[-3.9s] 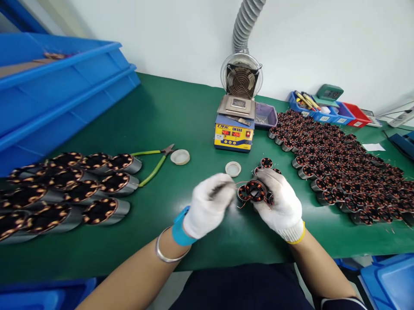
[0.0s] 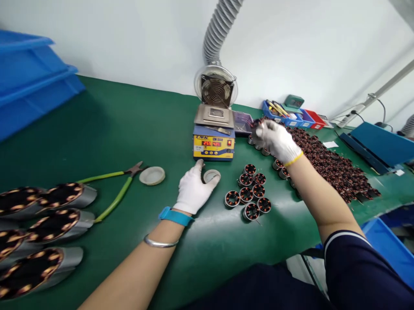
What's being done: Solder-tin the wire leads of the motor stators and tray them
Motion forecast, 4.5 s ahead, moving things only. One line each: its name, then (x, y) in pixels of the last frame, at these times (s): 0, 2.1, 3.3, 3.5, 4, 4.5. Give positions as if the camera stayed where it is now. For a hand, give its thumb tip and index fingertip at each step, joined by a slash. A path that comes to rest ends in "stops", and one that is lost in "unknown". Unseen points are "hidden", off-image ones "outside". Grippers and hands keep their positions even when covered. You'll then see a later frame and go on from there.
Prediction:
bunch of copper-wound stators: (250, 194) (265, 207) (263, 220) (264, 221) (262, 229) hidden
left hand: (216, 175)/(203, 161) (255, 235)/(255, 192) (256, 241)/(248, 206) (257, 239)/(249, 207) (262, 231)/(250, 205) unknown
right hand: (255, 130)/(255, 125) (264, 221)/(262, 192) (264, 237)/(265, 211) (265, 233)/(264, 209) unknown

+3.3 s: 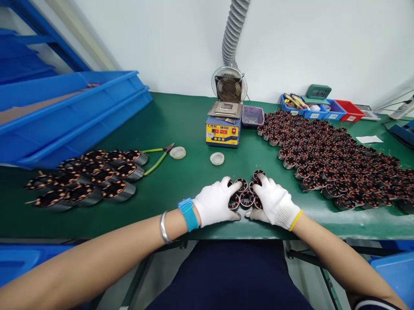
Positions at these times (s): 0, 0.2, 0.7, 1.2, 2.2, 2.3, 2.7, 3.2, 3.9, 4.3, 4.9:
bunch of copper-wound stators: (246, 195) (247, 194) (248, 191) (70, 238) outside outside outside outside outside outside hidden
left hand: (240, 213)/(240, 184) (241, 211)/(241, 185) (245, 205)/(242, 184) (22, 304)/(0, 266) outside outside outside outside outside outside unknown

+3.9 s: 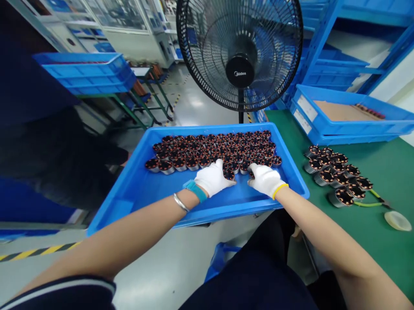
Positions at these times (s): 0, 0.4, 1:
bunch of copper-wound stators: (238, 171) (236, 177) (200, 172)
left hand: (235, 181)/(221, 169) (226, 191)/(224, 174) (196, 178)/(192, 165)
right hand: (249, 182)/(249, 172) (242, 193)/(242, 180) (205, 195)/(209, 182)

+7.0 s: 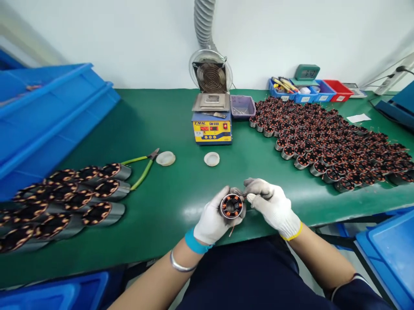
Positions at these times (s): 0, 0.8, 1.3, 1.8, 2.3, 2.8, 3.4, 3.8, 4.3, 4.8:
small round white flux dish: (212, 158) (212, 158) (212, 158) (212, 158) (212, 158) (212, 158) (233, 166) (235, 167) stops
copper-wound motor stator: (232, 207) (226, 180) (234, 175) (233, 175) (235, 172) (239, 169) (249, 161) (247, 166) (246, 167) (251, 165)
left hand: (230, 184)/(238, 197) (219, 175)/(235, 175) (234, 179)/(227, 165) (219, 171)/(216, 167) (231, 178)/(223, 188) (192, 162)/(195, 170) (234, 172)/(225, 149) (236, 172)/(230, 150) stops
right hand: (247, 196)/(246, 199) (255, 159)/(251, 164) (236, 183)/(230, 166) (237, 180)/(228, 165) (240, 176)/(232, 161) (241, 175)/(236, 158) (249, 168)/(247, 153) (249, 171)/(243, 159) (248, 173)/(242, 159) (251, 166)/(244, 161)

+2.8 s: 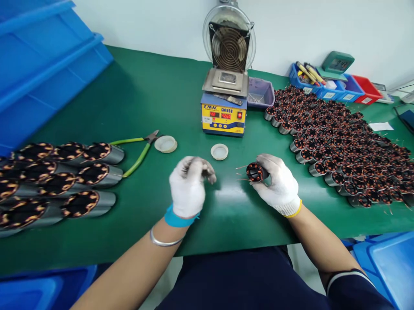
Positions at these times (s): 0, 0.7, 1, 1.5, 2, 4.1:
small round white flux dish: (219, 152) (243, 163) (246, 165) (247, 166) (248, 166) (248, 169)
copper-wound motor stator: (256, 172) (263, 161) (261, 166) (260, 167) (266, 166) hidden
left hand: (203, 158)/(204, 167) (244, 170)/(236, 143) (246, 171)/(242, 145) (247, 172)/(245, 146) (247, 174)/(245, 146) (244, 168)/(239, 147)
right hand: (256, 178)/(255, 160) (263, 169)/(262, 152) (262, 173)/(257, 157) (261, 175)/(256, 158) (265, 168)/(258, 160) unknown

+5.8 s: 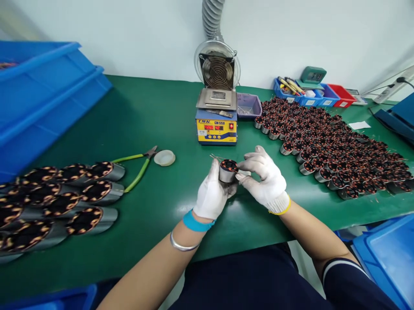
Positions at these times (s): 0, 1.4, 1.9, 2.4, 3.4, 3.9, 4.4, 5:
small round white flux dish: hidden (243, 173) (243, 173) (243, 173) (243, 174) (241, 173) (235, 167) (236, 166)
copper-wound motor stator: (228, 171) (262, 190) stops
copper-wound motor stator: hidden (227, 173) (252, 175) (259, 169) (253, 167) (252, 160) (237, 122) (222, 84)
left hand: (215, 158)/(232, 167) (247, 178)/(227, 163) (235, 184)/(228, 194) (229, 168)/(223, 164) (246, 181)/(239, 154) (245, 180)/(237, 154) (245, 175)/(232, 152) (245, 174)/(233, 153)
right hand: (238, 175)/(236, 171) (250, 179)/(247, 155) (253, 178)/(250, 160) (261, 174)/(258, 158) (257, 171)/(250, 163) (252, 158)/(254, 160) unknown

